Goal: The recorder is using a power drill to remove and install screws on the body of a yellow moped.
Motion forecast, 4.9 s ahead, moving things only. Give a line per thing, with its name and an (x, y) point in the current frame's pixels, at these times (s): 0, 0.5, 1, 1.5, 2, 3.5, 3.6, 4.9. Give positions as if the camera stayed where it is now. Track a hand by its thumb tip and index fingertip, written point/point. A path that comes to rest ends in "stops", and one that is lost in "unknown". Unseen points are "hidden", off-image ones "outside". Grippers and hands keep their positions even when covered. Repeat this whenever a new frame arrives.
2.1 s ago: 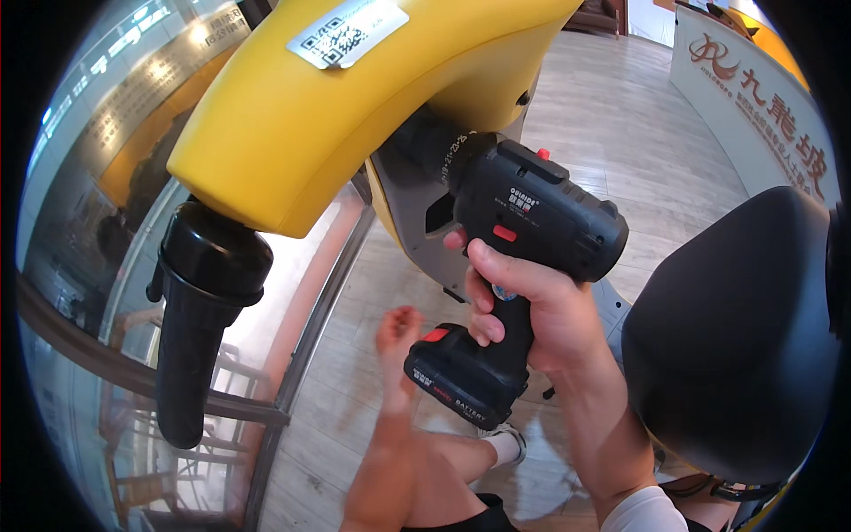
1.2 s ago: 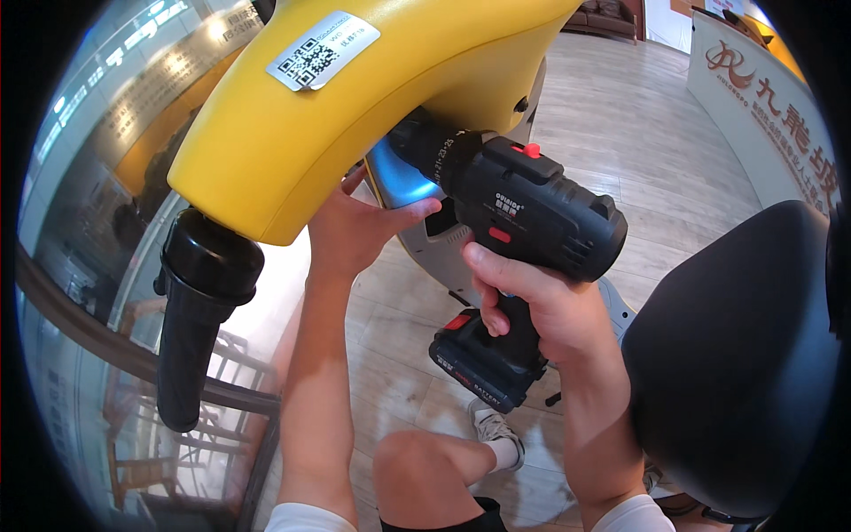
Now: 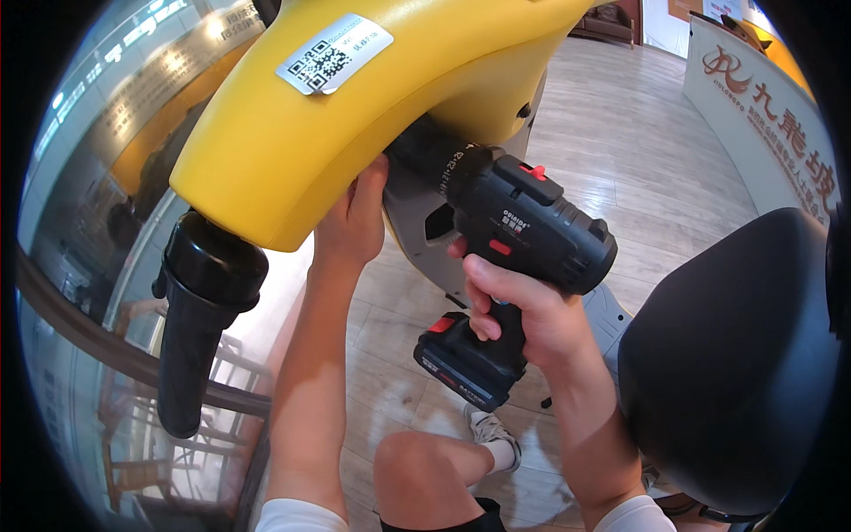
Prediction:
black cordless power drill: (516, 246) (484, 257) (482, 264) (488, 260) (547, 288) outside outside outside
left hand: (373, 158)/(376, 140) (367, 160)/(370, 121) (374, 160)/(379, 130) (387, 159)/(393, 146) (369, 205)/(340, 168) (560, 475)/(577, 456) (560, 473)/(575, 456) (502, 437)/(495, 432)
right hand: (469, 264)/(464, 246) (435, 280)/(438, 262) (438, 284)/(443, 253) (445, 286)/(450, 256) (512, 322)/(503, 283) outside outside outside

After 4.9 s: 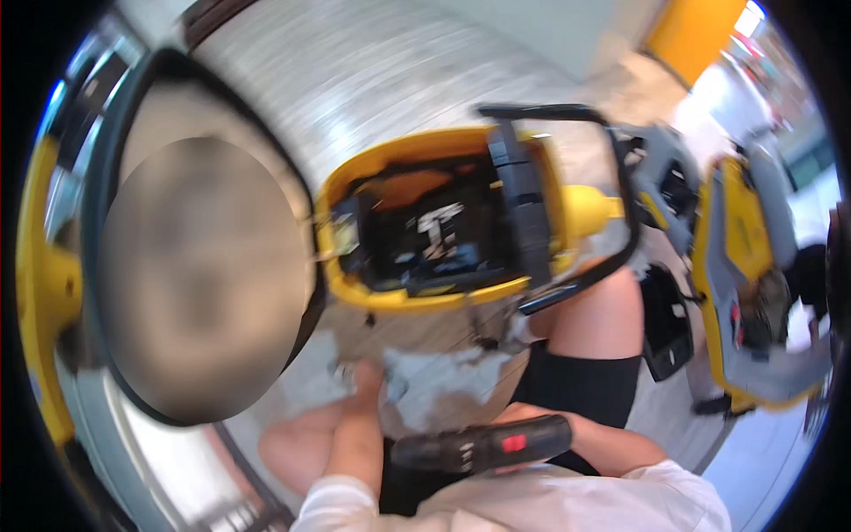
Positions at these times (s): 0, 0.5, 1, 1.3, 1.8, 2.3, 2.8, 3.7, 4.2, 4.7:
black cordless power drill: (485, 447) (471, 420) (463, 418) (468, 410) (481, 397) (615, 422) (604, 442) (588, 416) (554, 425) (548, 427)
metal screwdriver bit: hidden hidden hidden hidden hidden outside outside (558, 342) (481, 398) (461, 392)
left hand: (367, 372)/(360, 374) (365, 377)/(357, 377) (362, 377)/(358, 378) (369, 374)/(364, 373) (381, 417)/(380, 416) outside outside (442, 429)/(499, 385) (521, 429)/(500, 406) (502, 418)/(487, 372)
right hand: (496, 477)/(485, 462) (480, 454)/(479, 442) (471, 451)/(472, 437) (476, 442)/(474, 430) (484, 441)/(467, 425) (620, 446)/(595, 444) (608, 464)/(580, 462) (600, 433)/(575, 425) (562, 451)/(527, 440) (552, 455)/(516, 442)

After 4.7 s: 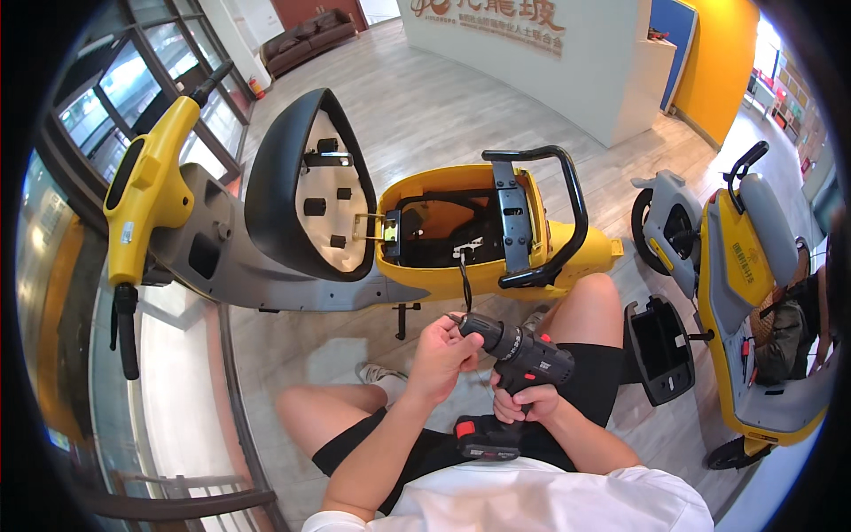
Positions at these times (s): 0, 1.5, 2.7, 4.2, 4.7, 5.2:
black cordless power drill: (521, 372) (481, 412) (461, 406) (472, 410) (492, 405) (506, 400)
metal screwdriver bit: (455, 318) (474, 364) (433, 403) (478, 403) (492, 404) (505, 401)
left hand: (479, 338)/(476, 312) (495, 398)/(491, 400) (467, 422)/(461, 415) (476, 436)/(488, 423) (494, 436)/(495, 419) (506, 435)/(505, 417)
right hand: (523, 400)/(494, 382) (505, 380)/(480, 343) (498, 400)/(474, 385) (465, 366)/(452, 374) (468, 357)/(466, 372) (478, 354)/(477, 367)

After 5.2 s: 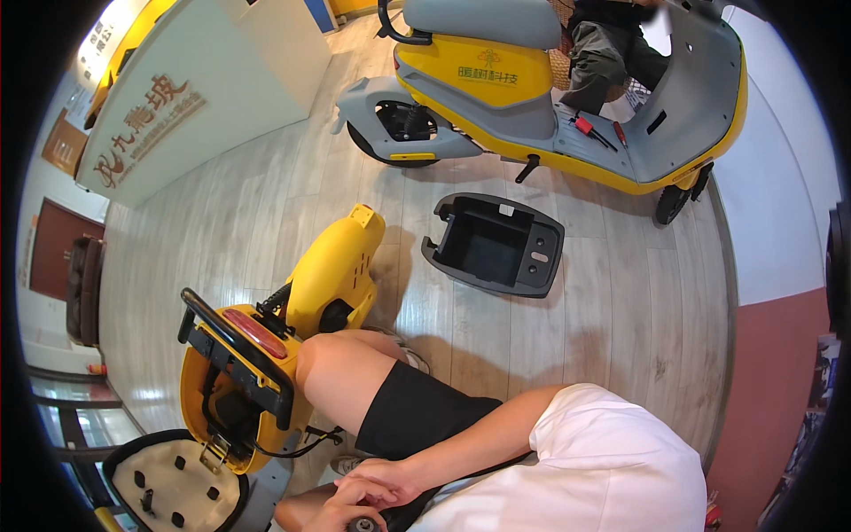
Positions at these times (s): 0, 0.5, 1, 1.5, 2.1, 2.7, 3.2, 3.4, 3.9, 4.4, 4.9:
black cordless power drill: (363, 523) (409, 484) (407, 473) (406, 456) (395, 444) (393, 440) (394, 449) (394, 459) (373, 508) outside (332, 528)
left hand: outside/(379, 530) outside/(376, 525) (375, 530)/(369, 514) (362, 516)/(363, 501) (351, 497)/(355, 484) (346, 493)/(350, 482) (350, 506)/(353, 492) (352, 523)/(355, 506) outside outside (295, 531)/(300, 518)
right hand: (335, 479)/(342, 493) (366, 423)/(392, 445) (481, 256)/(486, 255) (488, 263)/(485, 264) (486, 263)/(482, 262) (478, 261)/(476, 258) (479, 257)/(480, 257) (483, 261)/(480, 260) (461, 261)/(454, 255) outside outside/(339, 526)

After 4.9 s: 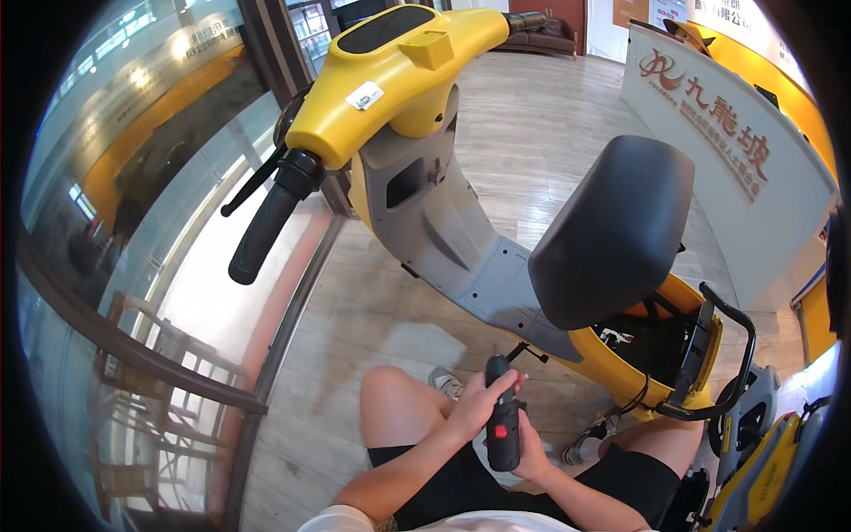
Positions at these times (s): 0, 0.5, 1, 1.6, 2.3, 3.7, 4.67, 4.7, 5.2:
black cordless power drill: (503, 419) (519, 414) (526, 418) (447, 300) (400, 258) (419, 262) (480, 331) stops
metal screwdriver bit: hidden hidden hidden (414, 258) hidden (403, 232) (451, 297) stops
left hand: (507, 378)/(510, 377) (613, 322)/(565, 214) (607, 327)/(559, 227) (396, 244)/(405, 245) (389, 227)/(411, 232) (397, 246)/(411, 248) (471, 341)/(464, 324) (469, 342)/(463, 324) (466, 351)/(463, 329)
right hand: (487, 449)/(496, 422) (498, 432)/(504, 430) (504, 432)/(508, 421) (450, 343)/(454, 326) (415, 289)/(418, 274) (418, 288)/(419, 267) (472, 366)/(471, 365) (471, 366)/(471, 366) (475, 356)/(477, 350)

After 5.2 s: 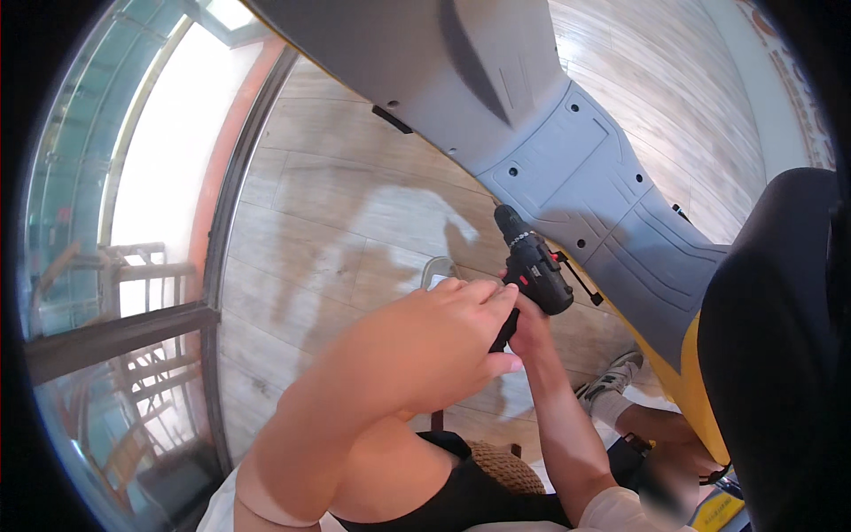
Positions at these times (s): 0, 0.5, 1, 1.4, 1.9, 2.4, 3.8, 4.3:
black cordless power drill: (532, 273) (545, 282) (528, 349) (523, 357) (537, 367) stops
metal screwdriver bit: (495, 201) (519, 214) (541, 298) (552, 319) (568, 335) (568, 335) hidden hidden
left hand: (510, 364)/(505, 290) (508, 353)/(500, 284) (503, 320)/(490, 263) (538, 321)/(528, 266) (538, 333)/(529, 274) (517, 327)/(510, 268) (412, 299)/(404, 264) (453, 384)/(439, 350)
right hand: (504, 290)/(505, 273) (521, 297)/(521, 282) (520, 362)/(532, 346) (523, 371)/(533, 353) (536, 235)/(552, 201) (557, 238)/(556, 189) (607, 486)/(619, 479) (624, 455)/(626, 452)

